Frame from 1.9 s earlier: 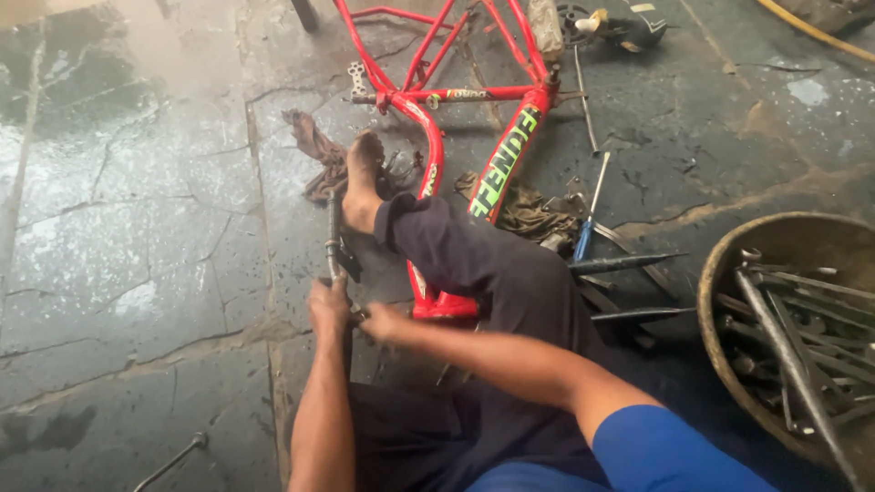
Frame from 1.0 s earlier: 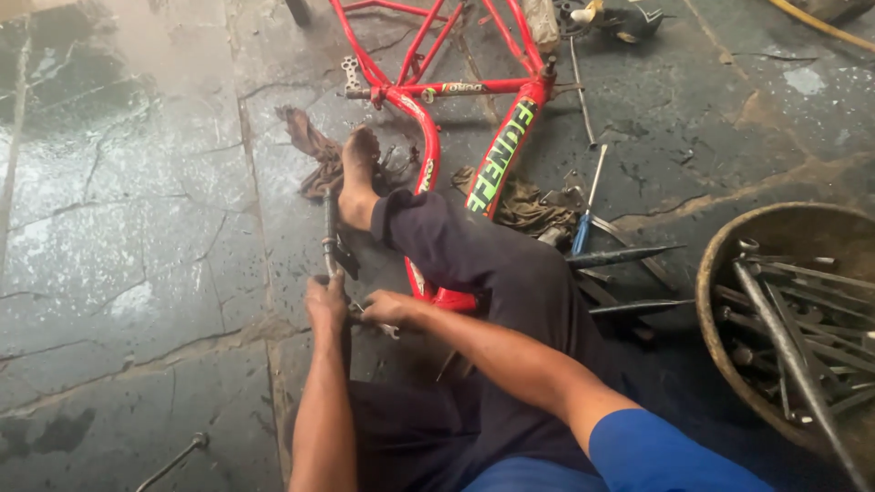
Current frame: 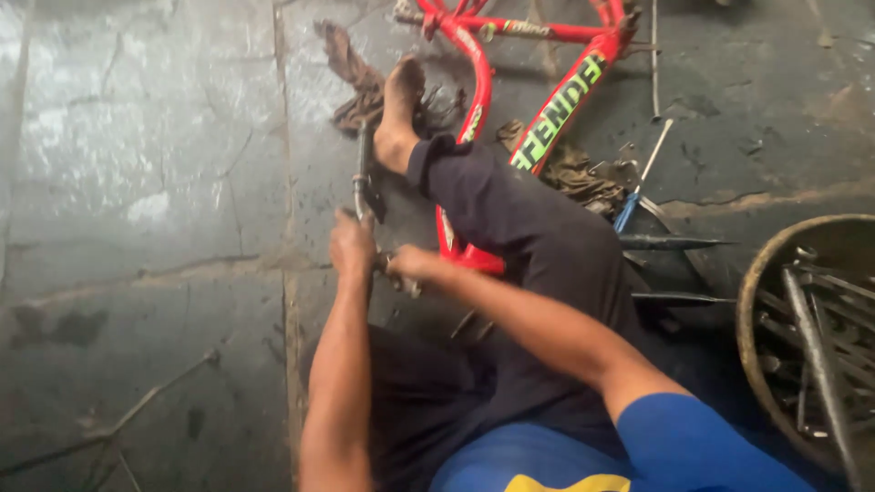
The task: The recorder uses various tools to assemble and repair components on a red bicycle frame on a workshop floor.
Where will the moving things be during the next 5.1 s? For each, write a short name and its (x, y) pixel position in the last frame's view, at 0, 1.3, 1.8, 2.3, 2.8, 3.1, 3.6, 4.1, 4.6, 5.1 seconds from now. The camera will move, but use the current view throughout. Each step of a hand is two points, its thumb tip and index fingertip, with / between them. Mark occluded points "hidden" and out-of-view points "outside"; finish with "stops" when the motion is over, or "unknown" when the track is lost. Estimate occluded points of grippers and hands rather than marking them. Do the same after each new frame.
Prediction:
small silver wrench: (399, 279) (401, 243) (393, 257) (383, 266) (378, 262) (381, 244) (377, 240) (373, 247) (383, 284) (376, 279)
left hand: (370, 215)/(348, 218) (355, 208)/(337, 215) (357, 207)/(338, 213) (355, 207)/(334, 213) (362, 198)/(341, 207) (357, 201)/(340, 208) (356, 199)/(337, 205) (352, 200)/(334, 206) (347, 226)/(333, 229) (341, 224)/(331, 232)
right hand: (386, 276)/(385, 280) (384, 246)/(389, 249) (387, 252)/(383, 251) (383, 278)/(383, 270) (372, 280)/(369, 285) (381, 234)/(374, 245) (369, 239)/(365, 249) (376, 249)/(378, 250) (369, 282)/(372, 291) (371, 284)/(377, 282)

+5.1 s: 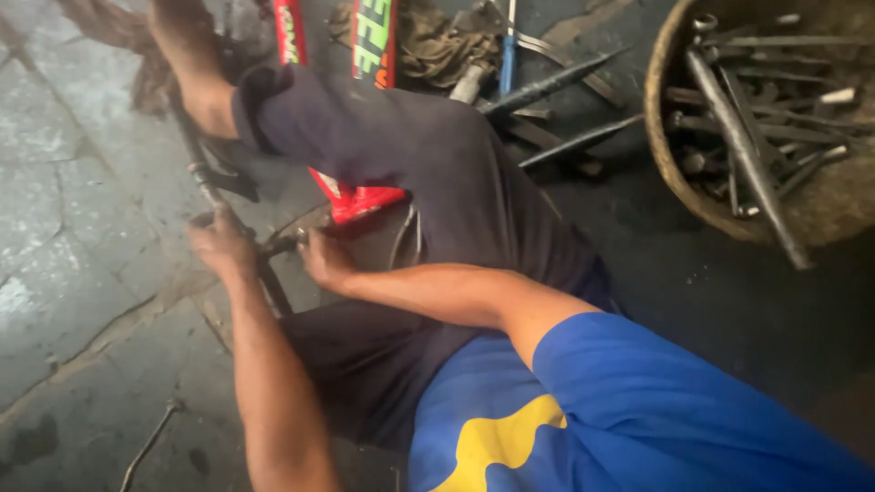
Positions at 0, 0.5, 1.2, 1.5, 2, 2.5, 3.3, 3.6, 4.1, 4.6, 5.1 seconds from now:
small silver wrench: (301, 239) (322, 251) (324, 241) (289, 217) (285, 196) (281, 200) (280, 197) (276, 206) (264, 211) (265, 209) (264, 202)
left hand: (221, 203)/(217, 214) (241, 199)/(229, 208) (242, 190)/(231, 202) (223, 164)/(207, 175) (218, 181)/(211, 193) (223, 176)/(212, 189) (225, 175)/(180, 196) (229, 180)/(205, 191) (226, 175)/(203, 187) stops
right hand: (297, 248)/(303, 241) (295, 253)/(296, 260) (300, 245)/(307, 254) (296, 233)/(289, 214) (281, 203)/(287, 218) (271, 208)/(277, 222) (270, 218)/(270, 225) (265, 221)/(268, 232) (261, 211)/(272, 232) (257, 212)/(268, 235) (261, 219)/(269, 228)

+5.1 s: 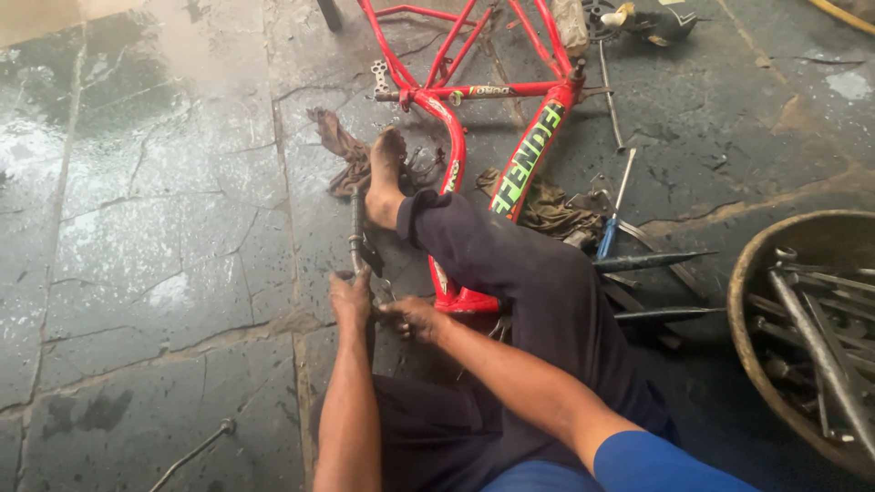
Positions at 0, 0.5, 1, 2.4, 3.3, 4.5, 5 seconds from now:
left hand: (367, 268)/(344, 274) (366, 268)/(346, 274) (356, 269)/(342, 279) (350, 308)/(335, 314) (351, 311)/(337, 316) (352, 313)/(339, 318) (357, 304)/(358, 304)
right hand: (379, 307)/(381, 316) (378, 312)/(376, 315) (371, 304)/(376, 321) (365, 311)/(363, 316) (367, 316)/(364, 316) (369, 319)/(364, 319) (372, 295)/(368, 297)

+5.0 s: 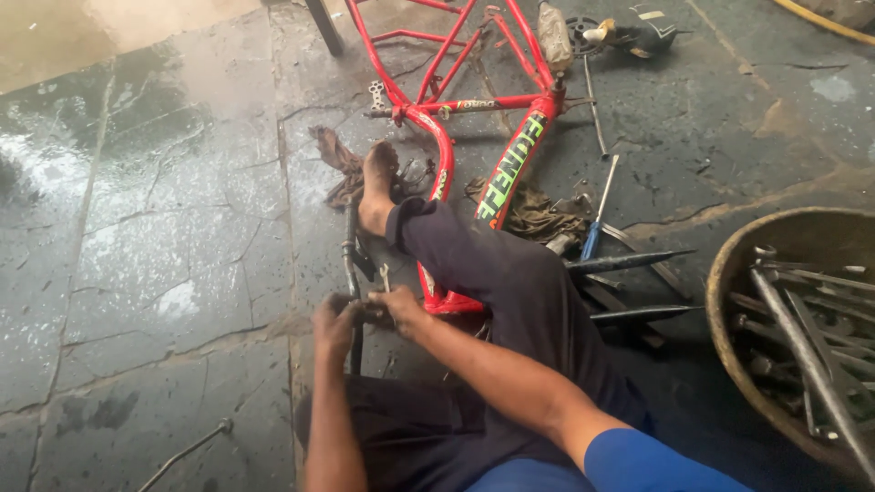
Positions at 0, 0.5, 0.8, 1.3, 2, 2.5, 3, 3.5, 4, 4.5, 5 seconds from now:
small silver wrench: (386, 280) (377, 275) (387, 267) (401, 254) (378, 267) (378, 269) (378, 272) (377, 280) (376, 285) (372, 283) (381, 289)
left hand: (355, 302)/(356, 303) (345, 295)/(348, 294) (353, 295)/(360, 297) (360, 284)/(372, 281) (369, 283)/(374, 285) (366, 295)/(376, 297) (361, 297)/(370, 298) (355, 298)/(362, 300) (353, 296)/(363, 299) (354, 299)/(359, 300) (365, 307)/(358, 299)
right hand: (370, 294)/(366, 297) (363, 294)/(359, 294) (364, 295)/(362, 292) (403, 280)/(391, 277) (371, 286)/(369, 279) (379, 296)/(378, 289) (366, 275)/(368, 286) (361, 294)/(373, 296) (360, 291)/(367, 304) (365, 286)/(366, 308) (371, 293)/(371, 311)

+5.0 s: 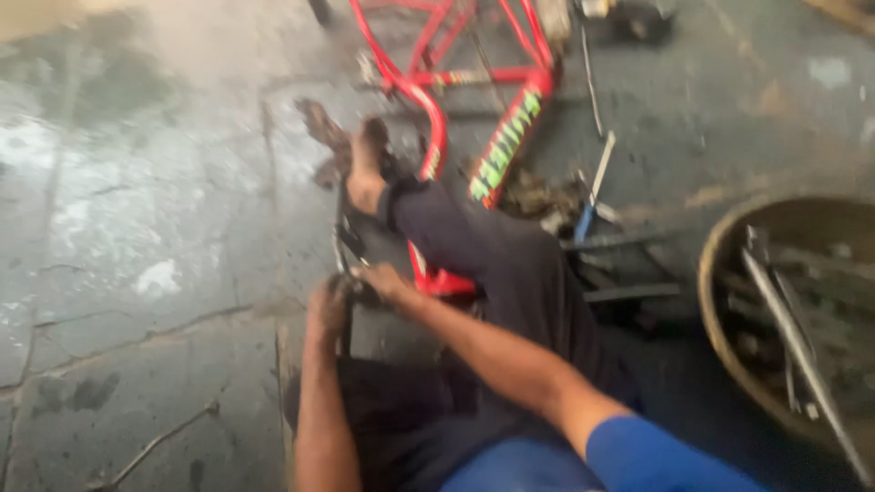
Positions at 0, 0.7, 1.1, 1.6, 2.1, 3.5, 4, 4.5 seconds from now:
small silver wrench: (362, 264) (580, 215) (613, 297) (597, 343) (606, 356) hidden hidden hidden
left hand: (346, 282)/(339, 273) (352, 330)/(332, 317) (350, 326)/(333, 315) (352, 328)/(336, 316) (365, 327)/(352, 314) (363, 317)/(349, 310) (338, 300)/(326, 303) (338, 300)/(327, 310)
right hand: (353, 268)/(353, 286) (572, 222)/(571, 218) (607, 302)/(606, 301) (596, 355)/(595, 344) (607, 363)/(611, 356) unknown

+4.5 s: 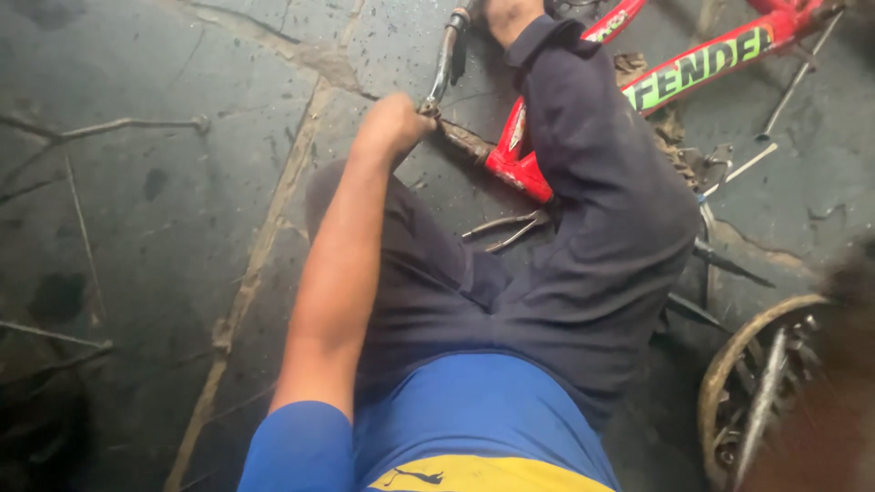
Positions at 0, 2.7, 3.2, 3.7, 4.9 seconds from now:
small silver wrench: hidden hidden (670, 326) (579, 316) hidden
dark-handled screwdriver: hidden (335, 87) hidden hidden (383, 110)
left hand: (431, 118)/(406, 115) (346, 48)/(322, 47) unknown
right hand: (841, 268)/outside (432, 220)/(439, 219) (669, 337)/(676, 329) (584, 344)/(599, 340) (597, 357)/(578, 357)

